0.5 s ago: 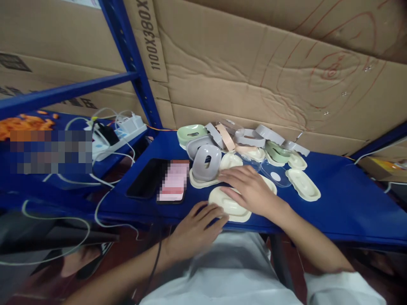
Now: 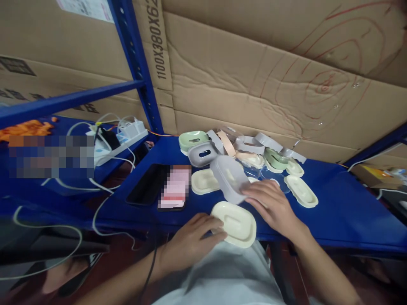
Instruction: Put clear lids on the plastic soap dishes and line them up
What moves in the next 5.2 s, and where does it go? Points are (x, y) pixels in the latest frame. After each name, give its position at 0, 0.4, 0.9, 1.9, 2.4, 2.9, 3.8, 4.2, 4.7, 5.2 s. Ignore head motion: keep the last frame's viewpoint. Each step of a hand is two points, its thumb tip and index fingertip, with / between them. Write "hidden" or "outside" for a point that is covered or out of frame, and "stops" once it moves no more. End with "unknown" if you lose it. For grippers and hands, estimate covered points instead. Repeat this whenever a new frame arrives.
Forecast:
cream soap dish base: (233, 224) (230, 236) (229, 232) hidden hidden hidden hidden hidden hidden hidden
grey slotted soap tray: (230, 178) (235, 215) (232, 214) (231, 212) (233, 210) (227, 208) (330, 187) (319, 185) (321, 188) (321, 188)
clear plastic lid: (273, 179) (273, 179) (273, 179) (281, 184) (235, 207) (227, 204) (330, 184) (319, 183) (322, 186) (322, 186)
cream soap dish base: (253, 181) (253, 181) (253, 181) (253, 181) (253, 181) (253, 181) (253, 181) (253, 181) (235, 214) (226, 220)
left hand: (216, 236)/(226, 236) (219, 236)/(224, 224) (221, 234)/(226, 221) (218, 230)/(227, 220) (217, 228)/(226, 210) (214, 223)/(220, 205) (214, 225)/(221, 211) (216, 224)/(223, 217) (222, 233)/(232, 220) (218, 236)/(226, 226)
right hand: (247, 202)/(240, 194) (260, 229)/(252, 223) (244, 240)/(238, 222) (302, 193)/(297, 193) (261, 201)/(253, 193) (243, 202)/(233, 193) (318, 194)/(336, 184) (317, 189)/(326, 180) (243, 221)/(233, 210) (198, 163)/(200, 163)

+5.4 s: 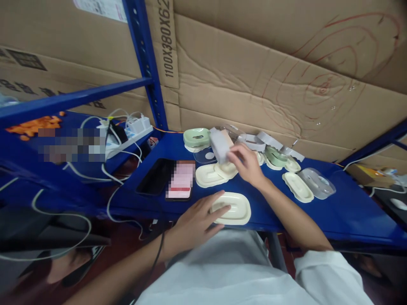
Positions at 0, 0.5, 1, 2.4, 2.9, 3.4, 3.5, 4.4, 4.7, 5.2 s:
grey slotted soap tray: (317, 184) (317, 184) (317, 184) (317, 184) (317, 184) (317, 184) (317, 179) (323, 172) stops
clear plastic lid: (318, 182) (318, 182) (318, 182) (318, 182) (318, 182) (318, 182) (318, 178) (323, 170) stops
cream soap dish base: (231, 208) (238, 219) hidden hidden hidden hidden hidden hidden hidden hidden
grey slotted soap tray: (221, 145) (237, 205) (229, 204) (232, 207) (233, 206) (232, 207) (233, 206) (269, 195) (322, 189) (320, 189)
clear plastic lid: (252, 166) (252, 166) (252, 166) (233, 202) (234, 202) (233, 203) (234, 202) (270, 192) (323, 187) (320, 187)
left hand: (220, 223)/(229, 208) (222, 224)/(227, 207) (221, 223)/(229, 204) (222, 225)/(223, 193) (223, 223)/(227, 197) (222, 221)/(225, 198) (221, 220)/(225, 198) (221, 223)/(226, 198) (219, 221)/(226, 207) (223, 220)/(229, 201)
right hand: (228, 157)/(228, 160) (263, 211)/(264, 207) (233, 225)/(226, 211) (238, 223)/(232, 208) (243, 221)/(240, 199) (281, 198)/(281, 181) (305, 185)/(304, 178) (271, 210)/(277, 187) (315, 193)/(331, 186) (246, 182)/(239, 172)

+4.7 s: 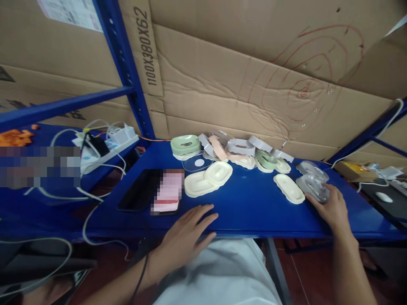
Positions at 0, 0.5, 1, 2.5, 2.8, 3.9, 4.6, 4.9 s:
clear plastic lid: (196, 163) (196, 163) (196, 163) (222, 216) (222, 217) (219, 212) (216, 211) (214, 204)
grey slotted soap tray: (241, 147) (241, 147) (241, 147) (238, 147) (237, 147) (244, 176) (232, 169) (249, 190)
cream soap dish base: (219, 174) (219, 174) (219, 174) (219, 174) (219, 174) (219, 174) (220, 174) (231, 189)
left hand: (211, 232)/(218, 216) (215, 232)/(221, 210) (211, 234)/(220, 215) (214, 235)/(219, 211) (215, 237)/(219, 212) (213, 231)/(217, 207) (211, 228)/(216, 207) (207, 220)/(214, 199)
right hand: (307, 193)/(321, 184) (237, 189)/(230, 178) (200, 172)/(199, 173) (245, 156)/(244, 148) (242, 152)/(240, 149) (249, 192)/(245, 185) (239, 178)/(233, 172) (253, 206)/(249, 193)

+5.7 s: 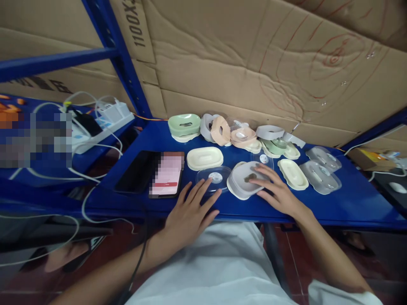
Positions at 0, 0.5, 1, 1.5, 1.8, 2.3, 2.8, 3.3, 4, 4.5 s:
clear plastic lid: (214, 179) (212, 175) (212, 175) (212, 175) (212, 175) (212, 175) (211, 173) (228, 169) (229, 162) (229, 168)
grey slotted soap tray: (247, 179) (238, 204) (237, 204) (233, 200) (232, 202) (230, 204) (227, 204) (227, 204) (222, 201) (221, 200)
cream soap dish base: (235, 186) (235, 177) (217, 217) hidden hidden hidden hidden hidden hidden hidden
left hand: (215, 208)/(221, 190) (219, 213)/(220, 187) (221, 226)/(220, 197) (217, 220)/(223, 208) (218, 220)/(220, 212) (215, 221)/(219, 214) (212, 220)/(216, 215) (209, 218)/(214, 213) (208, 218)/(211, 211) (210, 216)/(211, 210)
right hand: (256, 194)/(248, 181) (248, 217)/(242, 200) (244, 222)/(238, 203) (237, 223)/(230, 202) (239, 191)/(228, 177) (203, 162)/(201, 160) (229, 172)/(218, 166) (231, 178)/(224, 168) (237, 170)/(220, 160) (223, 166)/(219, 160)

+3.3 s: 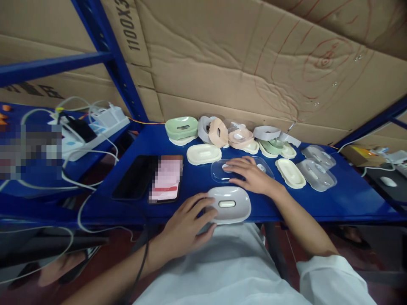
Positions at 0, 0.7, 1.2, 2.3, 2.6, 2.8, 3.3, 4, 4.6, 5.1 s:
clear plastic lid: (228, 170) (229, 164) (228, 169) (234, 160) (235, 160) (235, 160) (231, 157) (215, 191) (255, 179) (347, 183)
grey slotted soap tray: (228, 205) (222, 203) (220, 201) (216, 196) (214, 195) (216, 194) (214, 191) (215, 197) (255, 182) (346, 184)
left hand: (211, 220)/(216, 215) (210, 221)/(212, 213) (211, 218)/(212, 212) (210, 212)/(214, 209) (209, 211)/(213, 208) (210, 210)/(215, 206) (207, 210)/(213, 205) (210, 211)/(215, 196) (207, 215)/(211, 199) (208, 214)/(215, 206)
right hand: (230, 179)/(224, 169) (237, 171)/(220, 161) (223, 167)/(218, 161) (235, 164)/(221, 161) (252, 152)/(243, 147) (254, 150)/(255, 158) (237, 169)/(228, 157) (230, 206)/(214, 195) (265, 199)/(272, 180) (332, 185)/(354, 182)

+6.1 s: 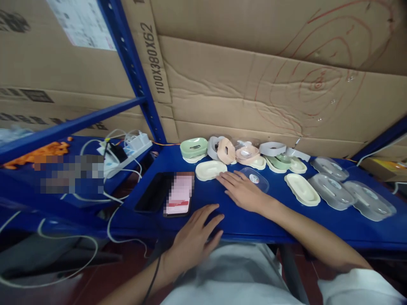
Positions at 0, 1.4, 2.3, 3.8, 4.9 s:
cream soap dish base: (211, 170) (231, 224) (232, 229) hidden hidden
peach slotted soap tray: (226, 151) (228, 207) (232, 214) (231, 213) (347, 168)
clear plastic lid: (254, 180) (254, 180) (240, 189) (221, 207) (344, 165)
left hand: (218, 229)/(223, 216) (216, 224)/(223, 211) (219, 226)/(218, 207) (220, 227)/(218, 207) (215, 226)/(219, 210)
right hand: (229, 190)/(217, 177) (247, 224)/(237, 217) (257, 205)/(254, 190) (246, 233)/(240, 216) (338, 174)/(363, 166)

